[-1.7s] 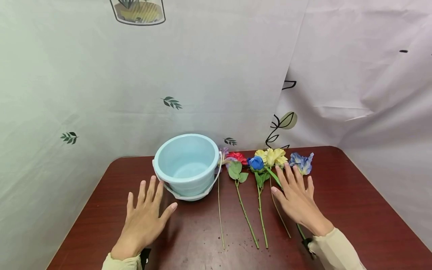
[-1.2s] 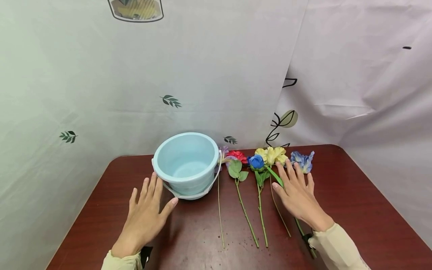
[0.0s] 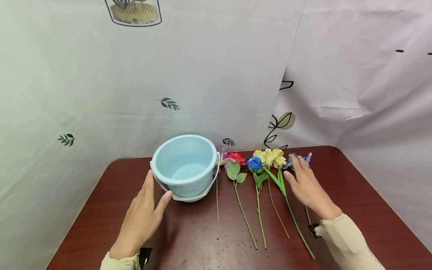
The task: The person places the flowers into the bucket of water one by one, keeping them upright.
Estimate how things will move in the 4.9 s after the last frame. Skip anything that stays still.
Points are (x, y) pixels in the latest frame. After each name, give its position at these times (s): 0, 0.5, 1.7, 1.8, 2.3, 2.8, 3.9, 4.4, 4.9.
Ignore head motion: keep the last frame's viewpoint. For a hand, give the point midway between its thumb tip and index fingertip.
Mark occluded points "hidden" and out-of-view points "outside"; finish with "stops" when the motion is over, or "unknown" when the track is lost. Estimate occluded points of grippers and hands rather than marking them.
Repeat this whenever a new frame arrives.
blue-violet iris flower: (300, 161) (300, 161) (300, 161) (300, 161) (298, 164) (301, 164) (303, 137) (294, 120) (293, 104)
left hand: (155, 181) (154, 177) stops
right hand: (288, 163) (296, 163) (298, 184) (298, 185) (299, 183) (304, 186) (304, 156) (295, 138) (289, 124)

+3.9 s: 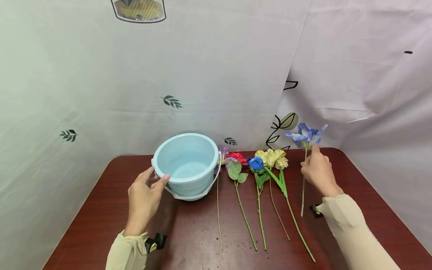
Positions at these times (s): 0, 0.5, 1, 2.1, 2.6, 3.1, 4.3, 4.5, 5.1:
blue-violet iris flower: (306, 139) (298, 121) (299, 105) (278, 70) (264, 69) (236, 89) (201, 120) (198, 123) (196, 123)
right hand: (307, 158) (298, 139) (292, 125) (259, 93) (244, 90) (222, 109) (196, 138) (198, 138) (194, 143)

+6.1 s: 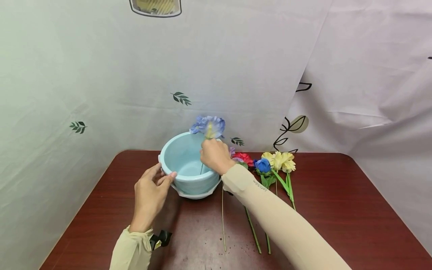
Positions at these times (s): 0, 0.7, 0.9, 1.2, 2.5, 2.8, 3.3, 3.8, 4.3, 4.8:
white tulip with green leaves: (292, 197) (292, 197) (292, 197) (292, 197) (292, 197) (292, 197) (293, 197) (295, 197) (298, 194) (300, 174)
right hand: (200, 153) (201, 142) (211, 133) (235, 125) (292, 163) (293, 174) (288, 182) (296, 182) (299, 176) (304, 159)

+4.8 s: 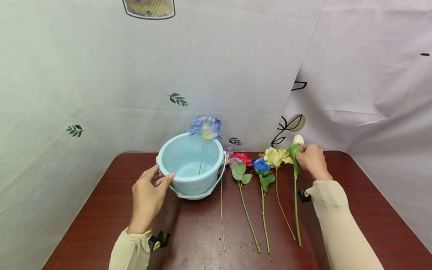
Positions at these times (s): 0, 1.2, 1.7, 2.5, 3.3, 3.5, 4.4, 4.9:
white tulip with green leaves: (296, 173) (271, 135) (274, 124) (274, 116) (227, 139) (222, 142) (211, 144) (209, 144)
right hand: (301, 157) (284, 118) (294, 107) (299, 96) (241, 121) (231, 126) (216, 133) (217, 132)

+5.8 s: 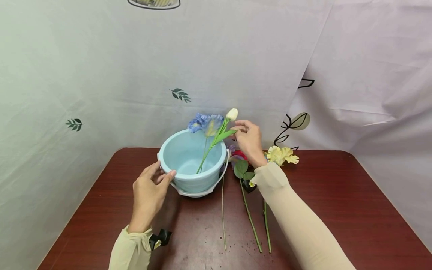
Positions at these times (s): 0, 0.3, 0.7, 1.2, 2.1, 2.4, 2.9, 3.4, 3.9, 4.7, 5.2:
yellow iris flower: (281, 157) (281, 157) (281, 157) (281, 157) (281, 157) (281, 158) (283, 160) (285, 160) (292, 151) (283, 129) (275, 115)
right hand: (233, 127) (242, 123) (259, 120) (280, 126) (287, 156) (286, 161) (287, 168) (293, 169) (299, 163) (289, 142) (276, 126)

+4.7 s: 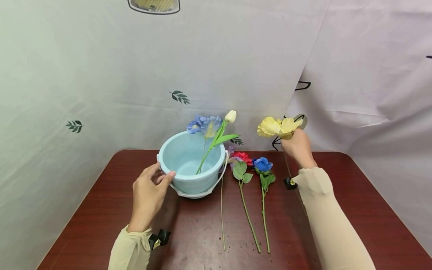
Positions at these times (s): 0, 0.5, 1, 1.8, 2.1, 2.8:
yellow iris flower: (279, 129) (271, 115) (265, 102) (269, 81) (275, 74) (262, 75)
right hand: (287, 142) (274, 127) (266, 111) (266, 87) (271, 78) (256, 79)

